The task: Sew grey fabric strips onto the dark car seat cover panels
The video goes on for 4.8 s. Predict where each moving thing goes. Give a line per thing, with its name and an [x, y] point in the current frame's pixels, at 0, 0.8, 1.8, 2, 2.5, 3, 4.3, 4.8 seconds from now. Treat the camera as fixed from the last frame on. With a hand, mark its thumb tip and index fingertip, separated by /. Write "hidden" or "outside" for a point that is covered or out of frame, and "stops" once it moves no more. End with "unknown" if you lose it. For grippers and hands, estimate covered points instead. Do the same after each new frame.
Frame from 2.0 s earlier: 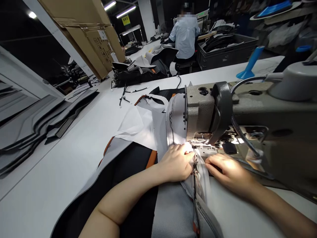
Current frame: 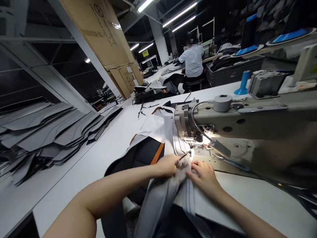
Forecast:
dark car seat cover with orange stripe and grey backing: [151, 155] [151, 148] [151, 154] [151, 155] [152, 151] [152, 147] [153, 149] [152, 153]
long grey fabric strip: [189, 192] [198, 175] [203, 186] [201, 185] [198, 179] [201, 177] [201, 186] [208, 196]
left hand: [175, 168]/[181, 158] [182, 163]/[184, 163] [189, 172]/[187, 158] [190, 173]/[187, 156] [190, 165]/[190, 153] [180, 162]/[189, 153] [166, 185]/[163, 181] [191, 203]/[189, 201]

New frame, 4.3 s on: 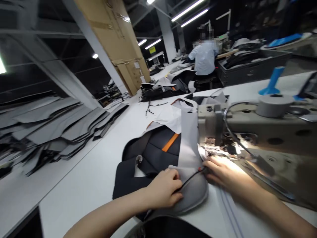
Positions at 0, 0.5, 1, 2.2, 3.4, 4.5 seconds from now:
long grey fabric strip: [227, 205] [237, 220] [229, 207] [224, 201] [231, 213] [225, 200]
left hand: [184, 200]/[179, 194] [215, 227]/[212, 224] [209, 197]/[210, 172] [211, 184]/[208, 164] [211, 198]/[213, 191] [201, 187]/[209, 176]
right hand: [209, 172]/[205, 168] [215, 183]/[210, 185] [219, 166]/[214, 163] [217, 166]/[211, 160] [222, 169]/[211, 161] [219, 170]/[209, 162]

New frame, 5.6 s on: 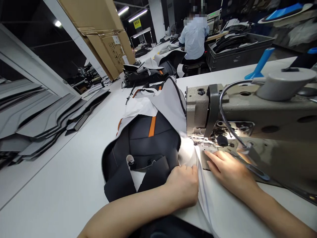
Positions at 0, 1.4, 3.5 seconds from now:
dark car seat cover with orange stripe and grey backing: [149, 142] [149, 131] [129, 145]
long grey fabric strip: [203, 188] [218, 198] [201, 175]
left hand: [195, 186]/[194, 172] [190, 153]/[191, 152] [178, 162]/[175, 159]
right hand: [209, 161]/[205, 156] [197, 164]/[190, 156] [219, 235]/[210, 213]

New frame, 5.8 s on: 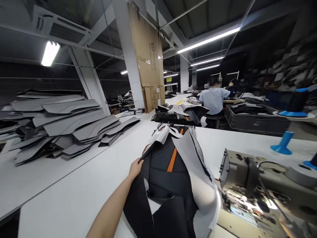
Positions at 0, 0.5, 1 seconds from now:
dark car seat cover with orange stripe and grey backing: [171, 175] [121, 145] [156, 172]
left hand: [142, 159]/[142, 158] [136, 120]/[136, 118] outside/[242, 234]

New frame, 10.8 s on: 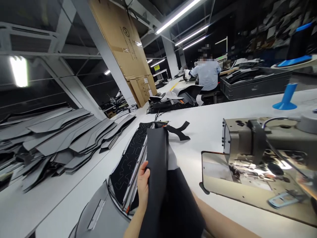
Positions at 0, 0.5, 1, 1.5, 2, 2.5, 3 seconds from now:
dark car seat cover with orange stripe and grey backing: [134, 185] [141, 181] [146, 182] [157, 181] [156, 174] [155, 183] [157, 181]
black and grey fabric panel: [181, 192] [191, 188] [201, 187] [204, 206] [206, 189] [210, 192] [217, 205]
left hand: [149, 169]/[147, 162] [158, 169]/[153, 159] [176, 172]/[174, 160] [206, 185]/[215, 175] [197, 152]/[196, 142] [191, 151]/[191, 154] [206, 164]/[201, 149]
right hand: [175, 170]/[166, 165] [205, 186]/[196, 172] outside outside [210, 211]/[193, 190] [213, 214]/[196, 190] [214, 223]/[201, 197]

